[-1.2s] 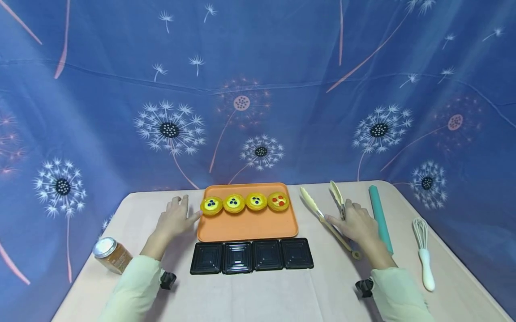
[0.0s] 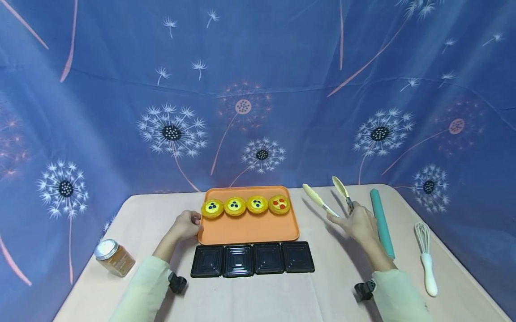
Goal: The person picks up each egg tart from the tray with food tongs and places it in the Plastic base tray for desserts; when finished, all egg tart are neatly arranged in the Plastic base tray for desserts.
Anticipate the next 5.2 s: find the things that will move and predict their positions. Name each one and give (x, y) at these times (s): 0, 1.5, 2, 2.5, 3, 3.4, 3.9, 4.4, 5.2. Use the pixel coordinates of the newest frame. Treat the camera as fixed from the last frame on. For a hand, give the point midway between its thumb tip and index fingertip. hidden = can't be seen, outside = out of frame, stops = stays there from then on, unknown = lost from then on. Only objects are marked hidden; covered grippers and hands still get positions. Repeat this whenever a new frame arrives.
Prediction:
cream-tipped metal food tongs: (339, 210) (311, 204) (314, 193) (323, 197) (342, 218) (342, 232) (338, 244) (338, 246) (330, 220)
egg tart with red berries: (279, 205) (279, 205) (280, 195) (287, 199) (300, 219) (300, 235) (298, 250) (299, 252) (298, 255)
right hand: (345, 217) (315, 204) (317, 195) (328, 199) (348, 219) (347, 234) (342, 247) (342, 248) (336, 220)

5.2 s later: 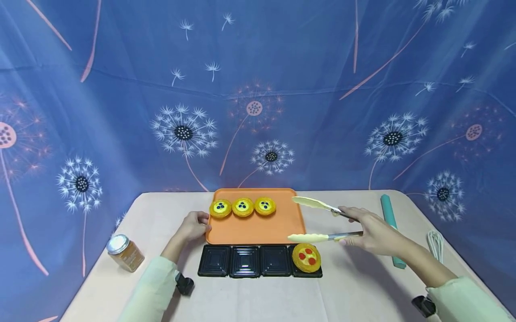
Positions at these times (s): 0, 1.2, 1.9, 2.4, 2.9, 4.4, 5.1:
cream-tipped metal food tongs: (339, 224) (294, 207) (300, 201) (313, 213) (324, 229) (318, 237) (290, 207)
egg tart with blueberries: (265, 207) (264, 207) (266, 202) (273, 217) (278, 230) (272, 256) (272, 256)
right hand: (345, 225) (302, 208) (307, 203) (319, 217) (330, 231) (323, 240) (296, 208)

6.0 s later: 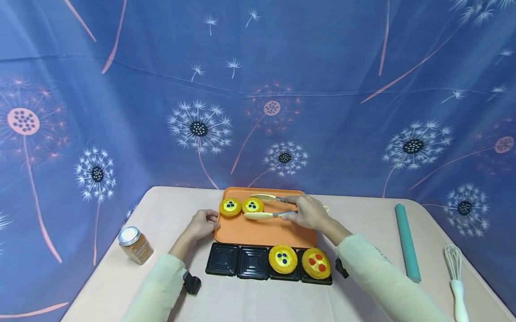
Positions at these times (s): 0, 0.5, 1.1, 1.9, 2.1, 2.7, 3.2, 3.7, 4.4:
cream-tipped metal food tongs: (282, 207) (283, 204) (290, 211) (297, 240) (296, 247) (293, 252) (293, 248) (294, 226) (263, 203)
egg tart with blueberries: (252, 207) (254, 204) (255, 213) (254, 244) (253, 252) (254, 258) stops
right hand: (287, 209) (289, 207) (297, 214) (302, 245) (301, 251) (297, 256) (300, 250) (299, 229) (269, 205)

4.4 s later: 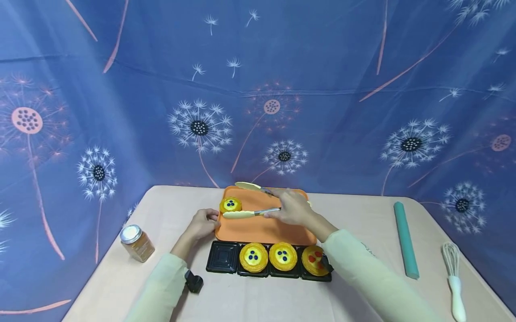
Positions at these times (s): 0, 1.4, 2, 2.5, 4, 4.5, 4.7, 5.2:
cream-tipped metal food tongs: (264, 201) (261, 199) (264, 217) (260, 234) (285, 236) (355, 226) (360, 231) (355, 231)
egg tart with blueberries: (231, 206) (235, 200) (231, 219) (225, 238) (223, 254) stops
right hand: (269, 203) (266, 202) (270, 222) (265, 238) (291, 239) (365, 228) (369, 232) (362, 241)

